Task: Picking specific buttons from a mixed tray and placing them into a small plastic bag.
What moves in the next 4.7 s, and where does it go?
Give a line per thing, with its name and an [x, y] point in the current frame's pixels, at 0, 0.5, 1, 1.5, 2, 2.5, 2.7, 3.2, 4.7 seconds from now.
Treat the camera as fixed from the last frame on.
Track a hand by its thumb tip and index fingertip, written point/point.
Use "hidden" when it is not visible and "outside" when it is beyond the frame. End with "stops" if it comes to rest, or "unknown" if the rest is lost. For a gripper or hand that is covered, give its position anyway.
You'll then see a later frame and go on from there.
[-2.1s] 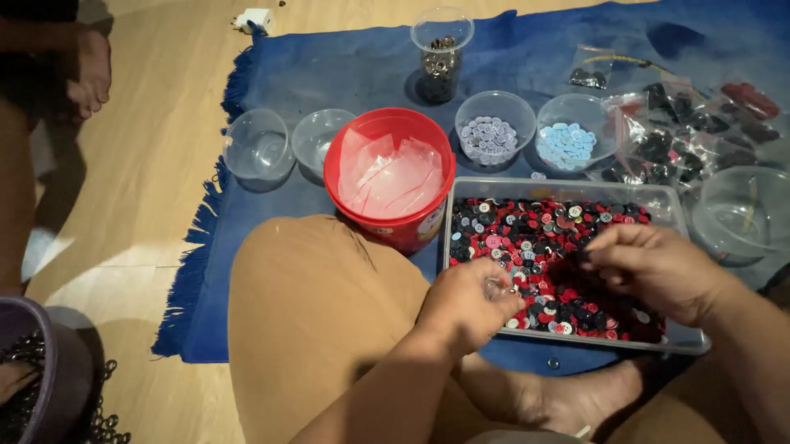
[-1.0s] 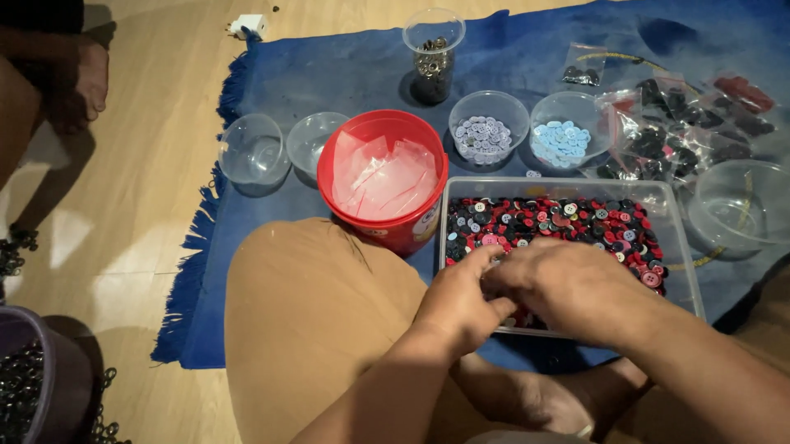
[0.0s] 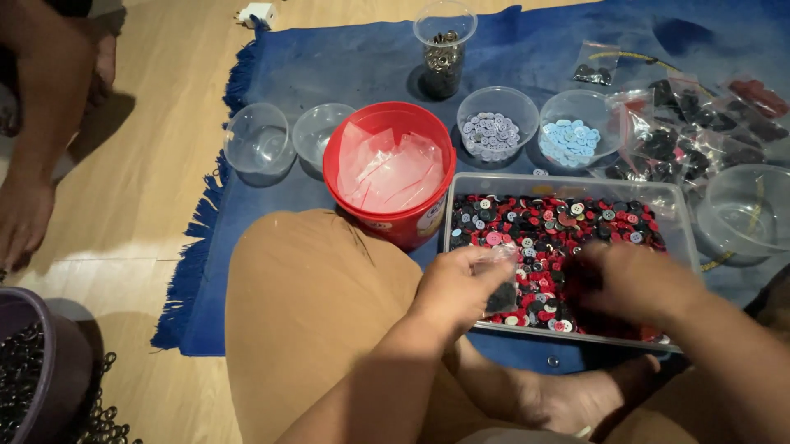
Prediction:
left hand: [508, 268]/[501, 261] [510, 293]/[496, 294] [515, 295]/[510, 291] [509, 296]/[507, 289] [510, 302]/[506, 296] [517, 301]/[501, 302] [510, 307]/[501, 302] [503, 303]/[502, 297] [513, 304]/[511, 294]
right hand: [587, 303]/[584, 271] [598, 271]/[584, 275] [599, 290]/[595, 286] [624, 270]/[610, 265] [577, 270]/[570, 263] [526, 288]/[520, 287] [514, 294]/[512, 298] [517, 296]/[504, 297] [513, 292]/[509, 291]

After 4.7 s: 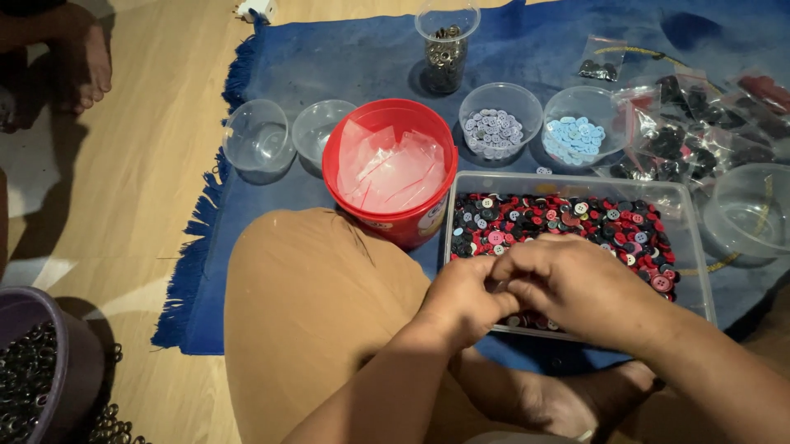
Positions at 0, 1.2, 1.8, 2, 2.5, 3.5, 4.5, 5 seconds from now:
small zip bag of dark buttons: hidden [514, 268] [516, 278] [522, 291] [619, 182] [624, 111] stops
left hand: [513, 302]/[512, 292] [506, 279]/[505, 263] [503, 279]/[500, 281] [510, 290]/[508, 289] [506, 292]/[501, 285] [412, 214]/[398, 203] [482, 150]/[490, 153] [518, 288]/[502, 296]
right hand: [514, 291]/[510, 289] [533, 278]/[509, 235] [532, 284]/[518, 280] [534, 289]/[537, 302] [661, 190]/[664, 186] [568, 264]/[559, 251] [559, 247]/[550, 218] [531, 274]/[527, 280]

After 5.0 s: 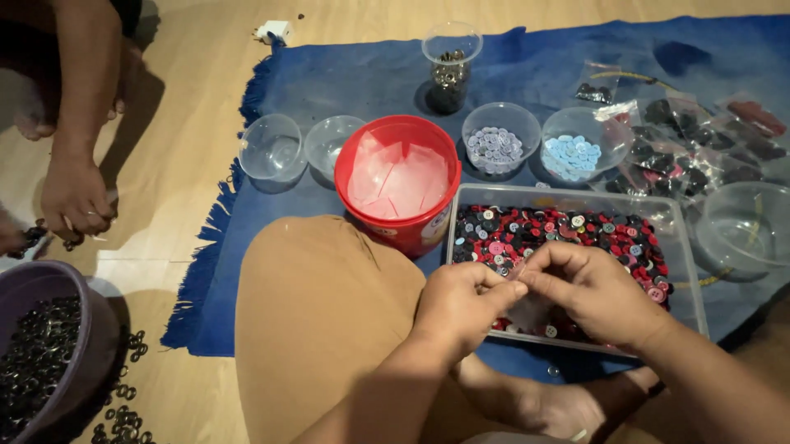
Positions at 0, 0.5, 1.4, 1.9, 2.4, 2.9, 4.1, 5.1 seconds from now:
small clear zip bag: [523, 300] [510, 279] [503, 276] [499, 278] [495, 279] [495, 285] stops
left hand: [516, 293]/[501, 300] [507, 295]/[503, 267] [496, 284]/[491, 281] [501, 305]/[517, 279] [492, 292]/[496, 276] [500, 297]/[502, 283] [497, 302]/[499, 282] [495, 304]/[496, 283]
right hand: [529, 280]/[525, 286] [532, 276]/[527, 287] [519, 292]/[509, 277] [512, 318]/[509, 306] [583, 293]/[584, 248] [547, 290]/[541, 281] [606, 272]/[589, 259] [564, 271]/[573, 271]

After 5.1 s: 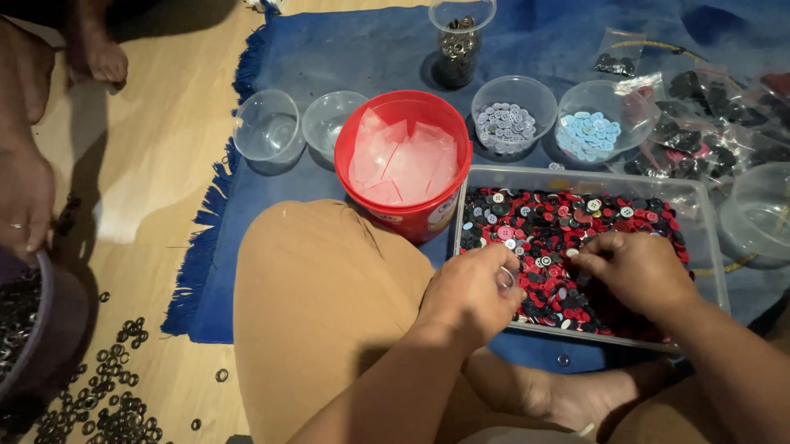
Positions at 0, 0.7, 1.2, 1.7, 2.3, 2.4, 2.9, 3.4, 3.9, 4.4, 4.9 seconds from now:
small clear zip bag: [506, 279] [503, 279] [503, 278] [505, 277] [506, 274] [505, 274] [508, 271] [516, 263] [506, 261] stops
black button: hidden hidden [583, 240] [593, 234] [537, 241] [508, 256] hidden hidden hidden hidden hidden
left hand: [508, 294]/[509, 273] [513, 294]/[506, 277] [515, 293]/[506, 276] [515, 292]/[508, 278] [509, 291]/[507, 256] [511, 292]/[501, 235] [520, 293]/[506, 233] [513, 275]/[513, 250] [503, 280]/[500, 240] [500, 278]/[498, 242] [499, 282]/[497, 250]
right hand: [579, 260]/[588, 260] [593, 255]/[592, 252] [599, 243]/[591, 246] [609, 231]/[603, 229] [555, 251]/[545, 242] [524, 271]/[518, 258] [521, 284]/[534, 284] [580, 243]/[576, 219] [578, 288]/[565, 286] [627, 251]/[617, 236] [586, 250]/[585, 243]

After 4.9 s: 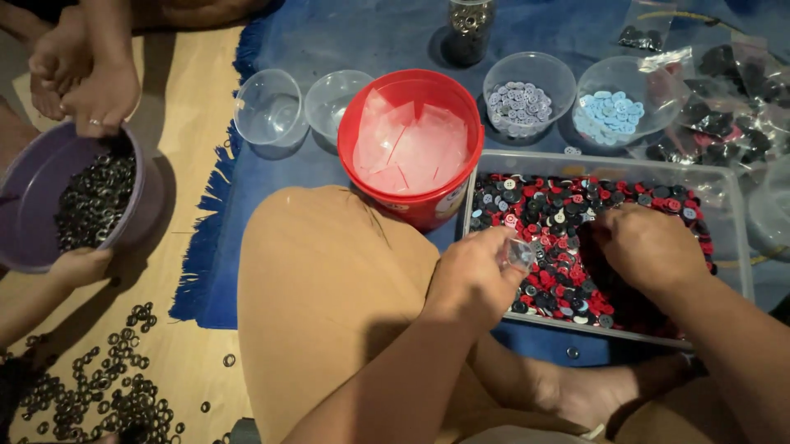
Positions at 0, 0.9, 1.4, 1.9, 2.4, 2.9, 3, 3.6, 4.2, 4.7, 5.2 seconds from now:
small clear zip bag: [518, 254] [525, 263] [520, 269] [526, 262] [523, 264] [526, 265] stops
dark four-hole button: hidden hidden hidden hidden hidden [614, 235] [614, 236] [573, 234] hidden hidden hidden
left hand: [514, 271]/[512, 237] [524, 279]/[522, 248] [524, 284]/[522, 268] [516, 275]/[519, 264] [516, 278]/[516, 265] [521, 279]/[520, 250] [524, 278]/[522, 253] [522, 280]/[521, 256] [520, 277]/[521, 246] [520, 283]/[520, 252] [518, 284]/[520, 261]
right hand: [605, 237]/[604, 230] [644, 206]/[634, 219] [519, 273]/[522, 275] [566, 234]/[556, 241] [550, 263]/[543, 256] [632, 214]/[616, 221] [633, 216]/[618, 220] [599, 242]/[593, 234] [583, 233]/[580, 220] [570, 266]/[554, 258] [591, 237]/[579, 235]

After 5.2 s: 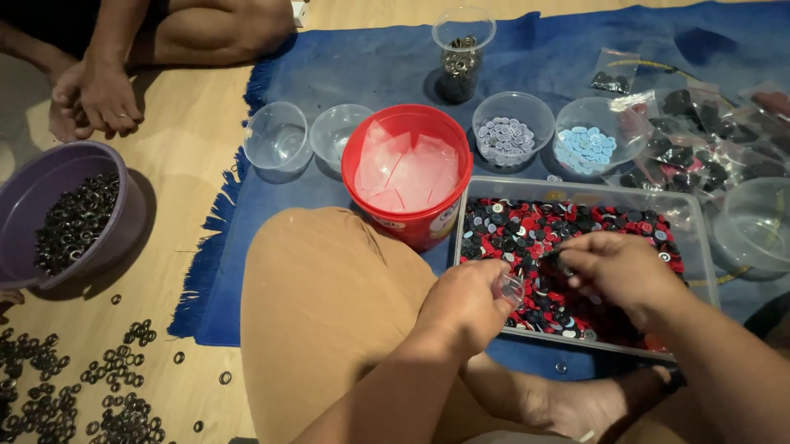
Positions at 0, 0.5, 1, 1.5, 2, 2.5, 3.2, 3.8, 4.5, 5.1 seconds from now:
small clear zip bag: [510, 289] [511, 286] [508, 280] [502, 285] [497, 279] [501, 268] [503, 277] stops
black button: [559, 260] [600, 242] [510, 258] hidden hidden hidden hidden hidden hidden hidden
left hand: [503, 302]/[505, 281] [506, 299]/[506, 270] [505, 300]/[502, 283] [502, 299]/[504, 273] [504, 291]/[498, 251] [507, 281]/[501, 258] [503, 294]/[506, 263] stops
right hand: [571, 258]/[561, 256] [610, 239]/[601, 231] [525, 261]/[510, 256] [522, 284]/[505, 289] [511, 284]/[495, 280] [548, 236]/[540, 233] [596, 254]/[587, 251] [619, 252]/[613, 241] [616, 253]/[609, 235] [608, 257]/[600, 256]

